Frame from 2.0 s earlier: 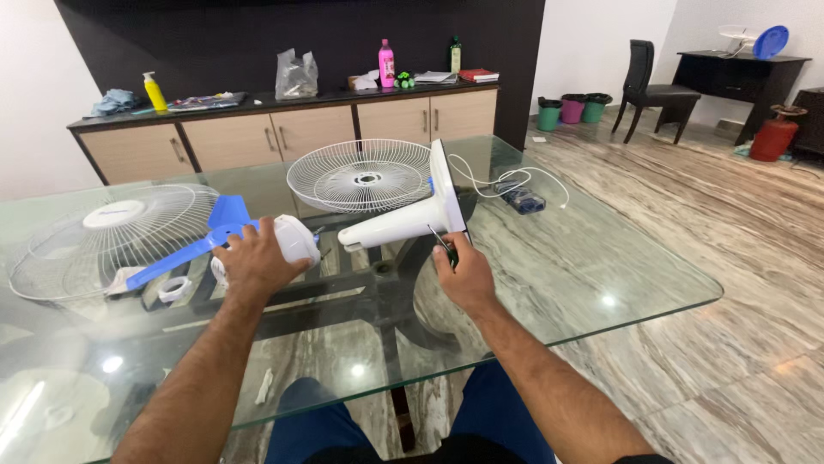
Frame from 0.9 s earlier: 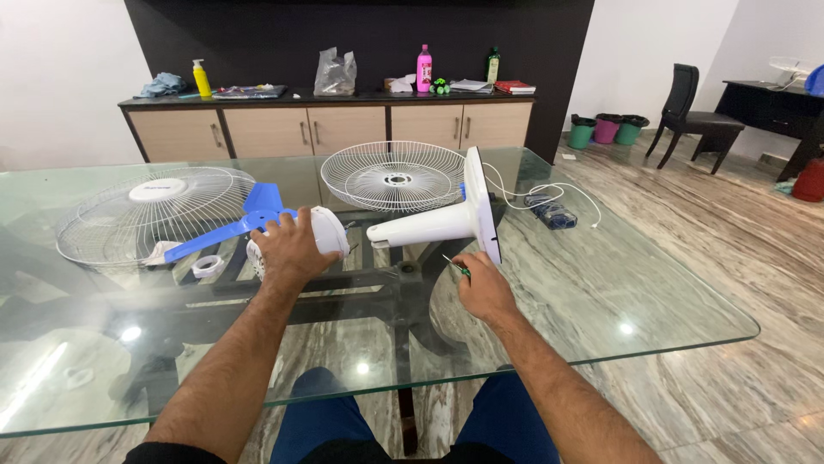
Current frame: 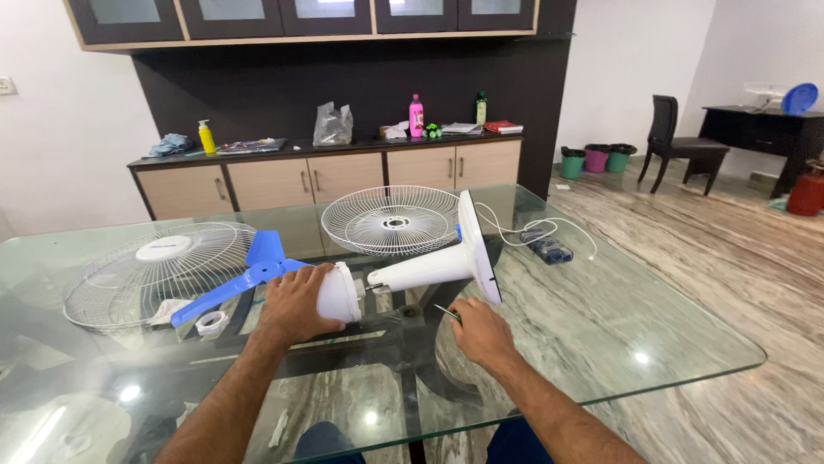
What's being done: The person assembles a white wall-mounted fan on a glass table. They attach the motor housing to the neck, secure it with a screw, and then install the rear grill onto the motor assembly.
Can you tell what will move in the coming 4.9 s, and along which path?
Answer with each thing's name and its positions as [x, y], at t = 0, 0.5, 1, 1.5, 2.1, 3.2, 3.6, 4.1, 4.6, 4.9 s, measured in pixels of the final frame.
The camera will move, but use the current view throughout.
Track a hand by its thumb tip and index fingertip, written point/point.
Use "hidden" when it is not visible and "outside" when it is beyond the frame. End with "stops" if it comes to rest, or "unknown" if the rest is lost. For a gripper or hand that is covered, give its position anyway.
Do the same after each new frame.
white fan motor housing: [327, 294] [327, 293] [302, 290] [283, 296] [326, 312] [336, 327] [330, 326] [307, 313] stops
white fan base with neck: [451, 262] [451, 262] [451, 262] [451, 262] [451, 262] [451, 262] [451, 262] [451, 262] [454, 260] [472, 256]
green-handled screwdriver: [453, 314] [455, 322] [459, 321] [451, 319] [463, 333] stops
left hand: [340, 330]/[329, 266] [343, 331]/[327, 265] [317, 293]/[271, 276] [231, 298]/[283, 287] [285, 301]/[320, 299] [325, 293]/[307, 290] [380, 344]/[371, 306] [337, 326]/[344, 294] [341, 329]/[349, 297] [341, 330]/[349, 299]
right hand: [453, 323]/[454, 314] [445, 326]/[454, 309] [448, 323]/[457, 308] [443, 319]/[451, 305] [376, 291]/[366, 298] [387, 306]/[385, 311] [388, 305]/[382, 304] [422, 277]/[423, 284] [445, 256]/[443, 267] [469, 251]/[458, 259]

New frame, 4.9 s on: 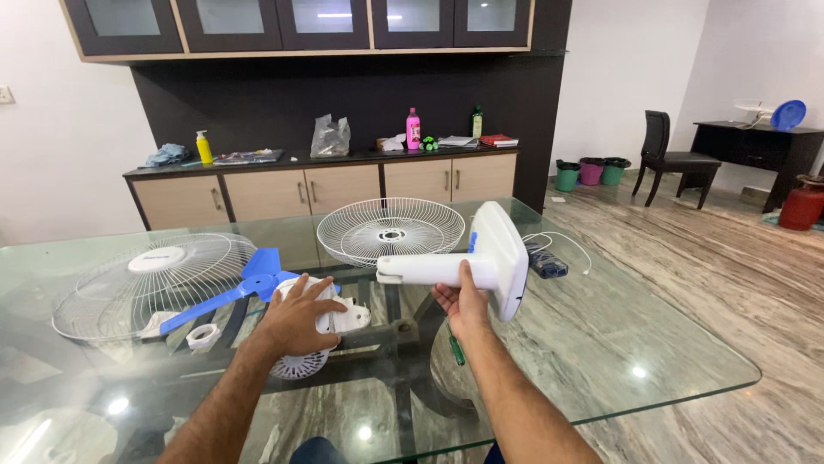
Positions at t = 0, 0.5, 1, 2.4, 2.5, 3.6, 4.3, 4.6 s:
white fan motor housing: [306, 325] [296, 325] [286, 327] stops
white fan base with neck: [466, 268] [449, 277] [443, 282] [429, 283] stops
left hand: [334, 343]/[342, 311] [327, 334]/[334, 294] [335, 331]/[329, 292] [335, 342]/[337, 296] stops
right hand: [464, 263]/[453, 271] [450, 278]/[439, 285] [444, 282]/[431, 288] [424, 289]/[415, 293] [424, 289]/[417, 293] [391, 327]/[399, 319] [387, 338]/[373, 334] [391, 347]/[380, 348]

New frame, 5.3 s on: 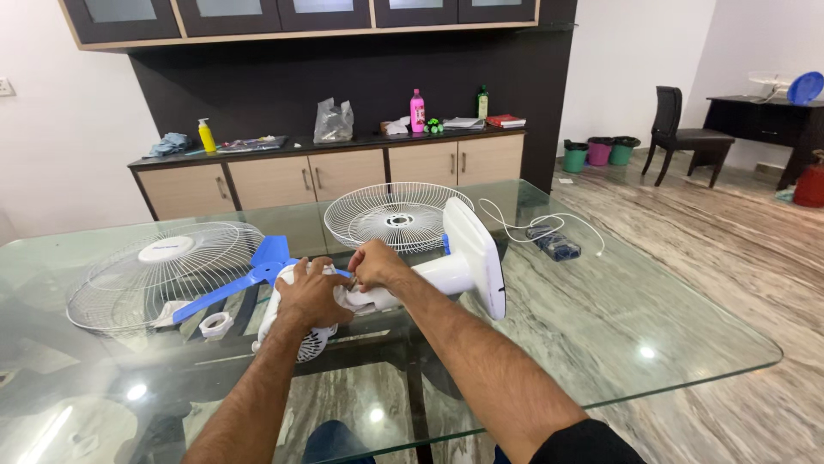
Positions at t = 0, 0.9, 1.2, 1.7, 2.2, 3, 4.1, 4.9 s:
left hand: [347, 324]/[350, 285] [346, 323]/[345, 286] [347, 323]/[341, 280] [346, 324]/[346, 285] [346, 324]/[347, 287] [349, 325]/[351, 290] [347, 328]/[348, 286] [339, 299]/[291, 266]
right hand: [358, 283]/[352, 273] [368, 321]/[340, 266] [366, 318]/[339, 275] [373, 316]/[348, 262] [372, 316]/[355, 271] [374, 319]/[357, 276] [372, 321]/[350, 290] [371, 329]/[378, 288]

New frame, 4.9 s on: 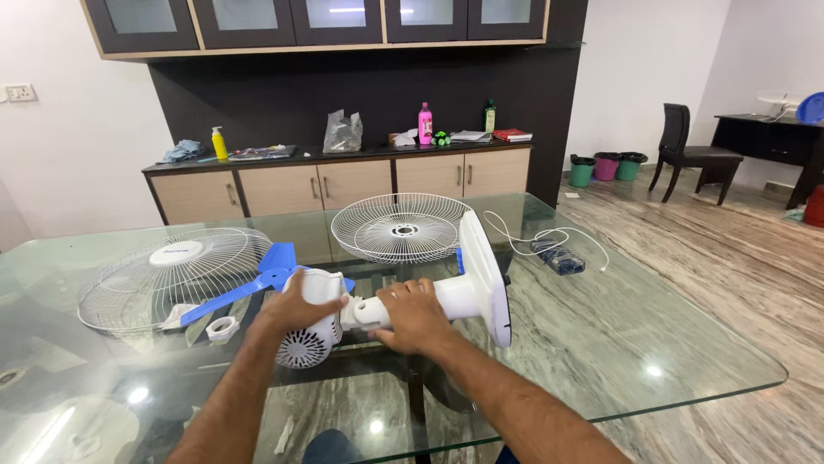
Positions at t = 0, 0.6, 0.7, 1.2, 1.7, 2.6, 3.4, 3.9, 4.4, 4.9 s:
white fan motor housing: [310, 317] [309, 315] [309, 316] [307, 315] [307, 311] [314, 304] [315, 298] [310, 302] [327, 324] [328, 330]
white fan base with neck: [455, 295] [456, 291] [457, 292] [457, 289] [460, 292] [470, 296] [482, 284] stops
left hand: [343, 305]/[297, 271] [319, 291]/[284, 290] [320, 292]/[289, 287] [316, 288]/[281, 288] [312, 290]/[275, 286] [325, 321]/[275, 277] [332, 329]/[282, 287] [329, 337]/[269, 285] [332, 377]/[299, 288] [286, 306]/[292, 283]
right hand: [374, 335]/[382, 295] [365, 310]/[397, 298] [365, 313]/[397, 301] [383, 337]/[386, 303] [365, 318]/[392, 300] [380, 326]/[391, 297] [390, 300]/[401, 275] [399, 290]/[391, 265] [402, 298]/[395, 272] [409, 314]/[399, 278]

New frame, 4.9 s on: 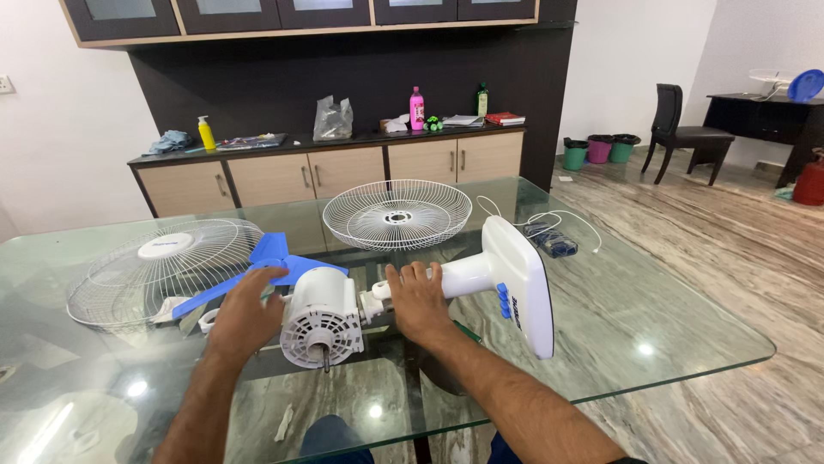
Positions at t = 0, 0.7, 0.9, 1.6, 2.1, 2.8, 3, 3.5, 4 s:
left hand: [278, 295]/[283, 272] [386, 315]/[385, 280] [390, 317]/[386, 284] [382, 313]/[380, 275] [380, 318]/[375, 283] [377, 316]/[370, 259] [376, 313]/[368, 256] [375, 315]/[365, 259] [377, 318]/[371, 267]
right hand: [404, 300]/[392, 265] [399, 321]/[404, 306] [399, 340]/[398, 321] [394, 322]/[395, 315] [382, 258]/[383, 255] [376, 269]/[379, 261] [376, 274]/[376, 259] [392, 308]/[376, 260] [398, 312]/[378, 266]

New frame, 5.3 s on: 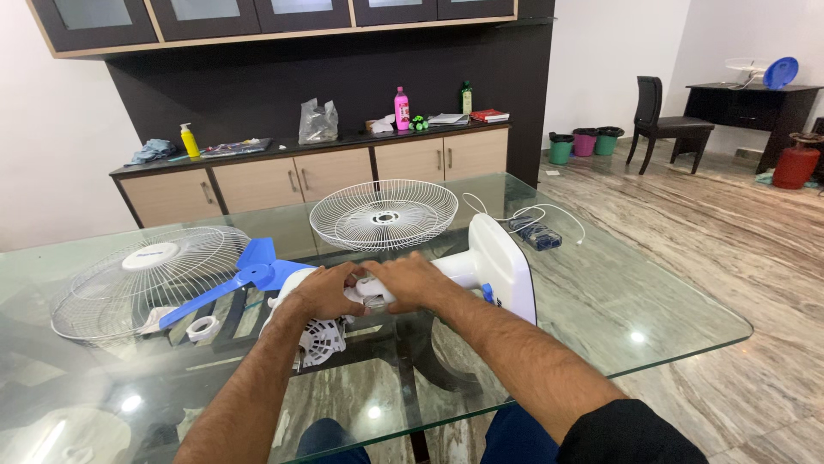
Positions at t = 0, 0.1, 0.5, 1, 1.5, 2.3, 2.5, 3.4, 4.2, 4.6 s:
white fan motor housing: [305, 318] [302, 318] [304, 318] [304, 316] [302, 319] [302, 319] [302, 318] [284, 306] [242, 321] [322, 305]
white fan base with neck: [462, 269] [462, 268] [460, 260] [460, 264] [455, 264] [455, 264] [455, 264] [412, 239] [370, 234] [457, 240]
left hand: [365, 317]/[358, 275] [363, 317]/[358, 277] [367, 321]/[367, 279] [367, 319]/[364, 286] [363, 317]/[360, 283] [363, 316]/[361, 286] [363, 316]/[363, 286] [333, 297]/[333, 270] [290, 313]/[294, 286] [381, 310]/[381, 286]
right hand: [391, 314]/[370, 268] [401, 313]/[396, 275] [399, 308]/[394, 279] [399, 302]/[396, 280] [398, 306]/[403, 297] [436, 324]/[442, 312] [426, 324]/[441, 304] [400, 291]/[409, 260] [361, 295]/[369, 256] [436, 292]/[452, 260]

